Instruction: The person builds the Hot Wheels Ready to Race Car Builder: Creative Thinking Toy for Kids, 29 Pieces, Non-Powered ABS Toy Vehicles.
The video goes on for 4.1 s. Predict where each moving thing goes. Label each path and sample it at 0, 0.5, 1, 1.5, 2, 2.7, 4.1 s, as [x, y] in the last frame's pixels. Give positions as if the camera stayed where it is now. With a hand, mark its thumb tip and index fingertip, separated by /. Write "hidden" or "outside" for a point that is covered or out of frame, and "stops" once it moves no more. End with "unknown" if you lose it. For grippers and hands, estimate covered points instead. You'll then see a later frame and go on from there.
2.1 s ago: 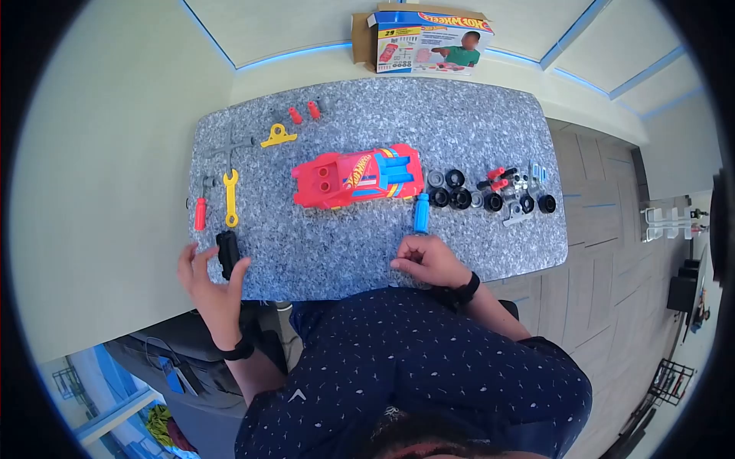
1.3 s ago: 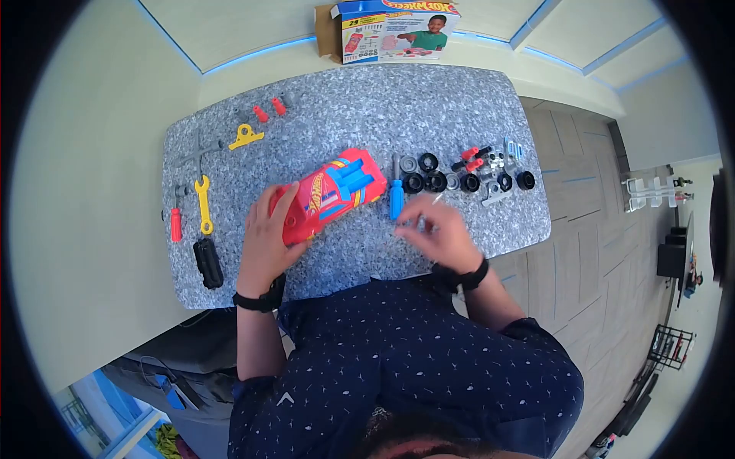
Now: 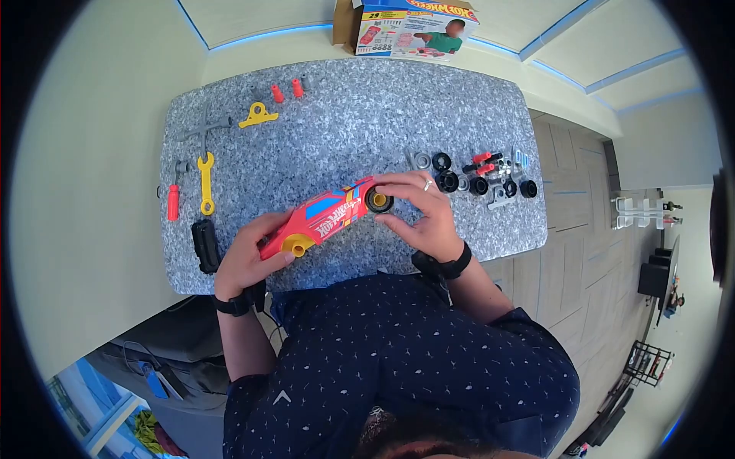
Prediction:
red toy car body: [324, 219] [321, 209] [319, 211] [311, 214] [302, 214] [317, 212] [303, 213]
black toy tire: [379, 200] [370, 207] [372, 211] stops
gray wheel rim: [421, 161] [421, 161] [421, 161] [420, 148] [370, 216] stops
left hand: [292, 259]/[292, 215] [337, 254]/[325, 187] [379, 228]/[366, 186] [378, 232]/[364, 189] stops
right hand: [379, 221]/[381, 182] [377, 218]/[371, 189] [442, 165]/[432, 149] [426, 149]/[421, 140] [372, 215]/[366, 199] [423, 203]/[425, 184] [373, 222]/[373, 208]

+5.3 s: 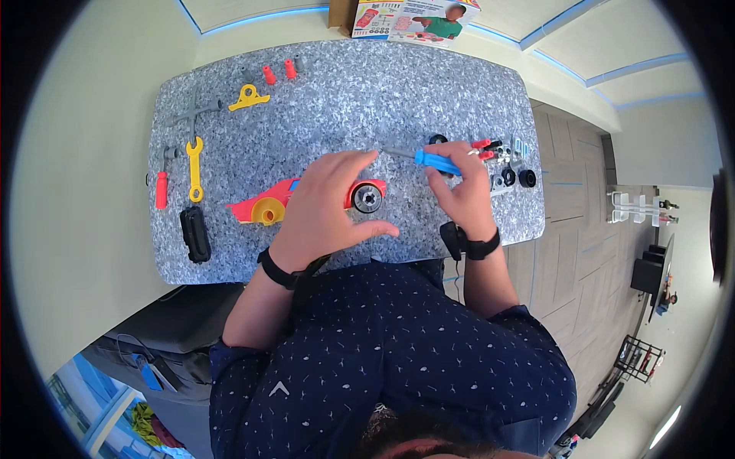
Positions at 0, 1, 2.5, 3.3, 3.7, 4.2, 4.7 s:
red toy car body: [305, 199] [305, 204] [307, 200] [313, 196] [355, 185] [365, 190] [366, 190]
blue toy screwdriver: [431, 160] [399, 199] [488, 166] [463, 171] [380, 219] [468, 183] [441, 143]
black toy tire: [366, 199] hidden [369, 199] [369, 198] [410, 178] [422, 182] [423, 185]
black toy tire: [444, 167] [444, 167] [444, 167] [444, 165] [340, 210] [330, 211] [329, 212]
gray wheel rim: [367, 199] hidden [369, 199] [369, 198] [411, 178] [423, 182] [425, 185]
gray toy screw: [370, 200] hidden [369, 201] [369, 199] [414, 178] [425, 182] [427, 186]
left hand: [394, 233]/[377, 156] [371, 210]/[372, 187] [379, 223]/[384, 176] [287, 232]/[278, 175] [322, 219]/[316, 173] [346, 236]/[330, 180] [340, 234]/[328, 184]
right hand: [429, 172]/[430, 155] [381, 212]/[380, 171] [485, 145]/[486, 128] [442, 179]/[441, 149] [353, 239]/[351, 212] [431, 179]/[437, 158] [428, 157]/[433, 134]

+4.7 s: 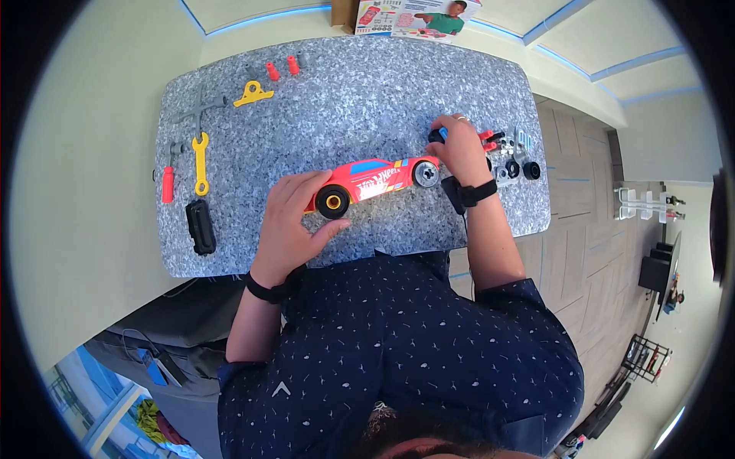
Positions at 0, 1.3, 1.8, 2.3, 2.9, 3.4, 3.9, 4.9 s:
blue toy screwdriver: [443, 134] [357, 198] [367, 202] [513, 159] [488, 172] [433, 186] [348, 205] [332, 194]
black wheel rim: [435, 137] [331, 202] [331, 202] [332, 202] [332, 202] [332, 202] hidden hidden
black toy screw: [469, 147] [469, 147] [469, 147] [469, 147] [441, 158] [320, 203] [324, 213] hidden
left hand: [343, 223]/[330, 173] [337, 220]/[329, 175] [338, 222]/[328, 175] [342, 230]/[325, 173] [329, 220]/[310, 169] [326, 212]/[323, 186] [347, 216]/[332, 190] [332, 212]/[330, 181]
right hand: [431, 149]/[435, 126] [339, 217]/[333, 189] [343, 217]/[336, 184] [491, 155]/[500, 145] [458, 166]/[458, 153] [473, 166]/[411, 161] [375, 209]/[326, 196] [329, 217]/[302, 184]

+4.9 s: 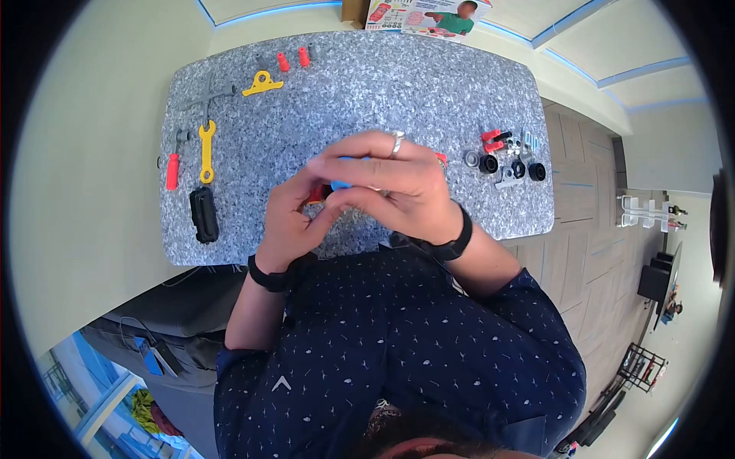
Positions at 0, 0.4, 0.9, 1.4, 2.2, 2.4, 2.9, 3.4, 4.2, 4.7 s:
red toy car body: [374, 178] [377, 175] [374, 178] [376, 177] [383, 176] [375, 176] [437, 146] [381, 150] [394, 175] [395, 163]
blue toy screwdriver: [342, 181] [355, 179] [331, 192] [337, 184] [516, 180] [508, 176] [514, 177] [488, 191] [472, 179] [480, 164]
black toy tire: hidden hidden hidden hidden hidden [336, 191] hidden hidden hidden [424, 173]
black toy tire: [488, 164] [488, 164] [488, 164] [488, 164] [488, 164] [488, 164] [501, 165] [447, 172] [343, 200] [341, 191]
left hand: [339, 202]/[338, 171] [339, 197]/[338, 167] [336, 204]/[337, 180] [343, 206]/[346, 173] [397, 204]/[410, 155] [408, 187]/[426, 143] [417, 163]/[446, 106] [345, 198]/[332, 175] [349, 201]/[341, 176] [357, 213]/[354, 165]
right hand: [338, 205]/[312, 169] [339, 194]/[311, 162] [328, 208]/[302, 175] [340, 200]/[314, 168] [497, 170]/[509, 166] [488, 173]/[504, 164] [493, 174]/[506, 153] [440, 201]/[459, 182] [436, 178]/[447, 154] [467, 166]/[473, 151]

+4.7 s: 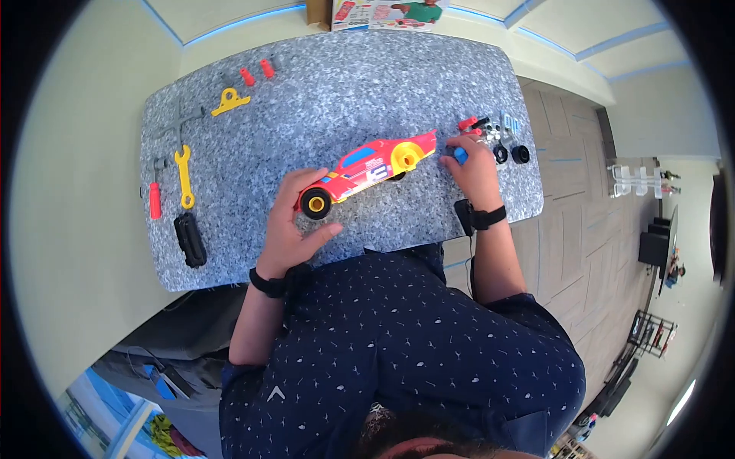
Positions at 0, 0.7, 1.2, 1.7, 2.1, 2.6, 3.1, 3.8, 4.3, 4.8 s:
red toy car body: [365, 169] [365, 170] [372, 171] [372, 171] [351, 170] [359, 178] [360, 178] [335, 192] [362, 179] [357, 185]
blue toy screwdriver: [459, 155] [398, 190] [357, 213] [355, 217] [498, 150] [512, 144] [362, 197] [333, 196] [283, 239] [290, 211]
black toy tire: [397, 174] hidden hidden hidden [386, 182] [390, 189] hidden hidden hidden hidden
black toy tire: [316, 203] [324, 207] [330, 212] [328, 211] [299, 200] [306, 207] [305, 205] [305, 211] [304, 214] [303, 217]
gray wheel rim: hidden [358, 202] [324, 215] [325, 214] [299, 201] [305, 207] [304, 205] [305, 211] hidden hidden
gray toy screw: hidden hidden hidden hidden hidden [491, 131] [332, 188] [307, 213] hidden hidden
left hand: [335, 222]/[325, 175] [344, 225]/[333, 180] [345, 227]/[335, 185] [346, 226]/[335, 182] [333, 228]/[313, 176] [334, 227]/[316, 178] [333, 233]/[315, 180] [331, 231]/[308, 182] [315, 221]/[305, 192] [313, 223]/[309, 189]
right hand: [445, 159]/[450, 142] [361, 199]/[361, 182] [332, 217]/[327, 198] [329, 228]/[329, 201] [480, 140]/[489, 127] [497, 136]/[504, 132] [327, 209]/[324, 188] [366, 181]/[317, 171] [285, 243]/[246, 234] [295, 226]/[254, 216]

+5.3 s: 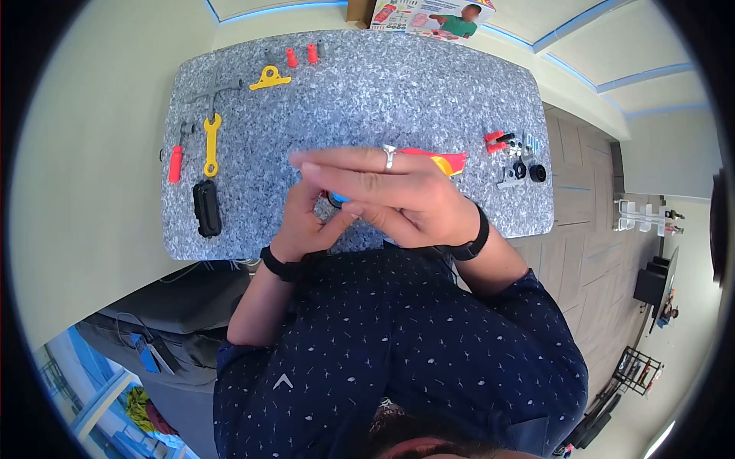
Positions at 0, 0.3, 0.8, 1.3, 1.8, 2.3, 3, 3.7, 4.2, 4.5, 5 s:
red toy car body: [404, 166] [402, 168] [405, 169] [406, 169] [402, 175] [373, 161] [358, 162] [362, 164] [365, 174] stops
blue toy screwdriver: [340, 197] [342, 202] [345, 186] [346, 184] [361, 186] [557, 177] [545, 170] [432, 173] [535, 175] [528, 178] [526, 180]
black toy tire: [335, 200] [336, 201] [337, 200] [337, 199] [337, 198] [310, 180] hidden hidden [300, 191] stops
black toy tire: [537, 172] [537, 172] [537, 172] [537, 172] [537, 172] [537, 172] [531, 152] [398, 168] [402, 179] stops
gray wheel rim: hidden hidden hidden hidden [337, 198] [309, 179] hidden hidden [299, 191] stops
gray toy screw: hidden hidden hidden hidden hidden [307, 179] hidden hidden [298, 191] stops
left hand: [355, 212]/[346, 173] [361, 212]/[349, 170] [355, 205]/[350, 172] [356, 205]/[352, 172] [355, 206]/[350, 183] [322, 192]/[325, 157] [328, 189]/[337, 143] [357, 188]/[361, 140] [404, 193]/[402, 152] stops
right hand: [343, 211]/[310, 186] [341, 215]/[309, 188] [341, 199]/[311, 170] [333, 201]/[312, 165] [365, 185]/[338, 160] [544, 171]/[554, 159] [516, 165]/[531, 143] [404, 187]/[408, 145] [522, 170]/[529, 160] [516, 178]/[522, 168] [514, 179]/[519, 172]

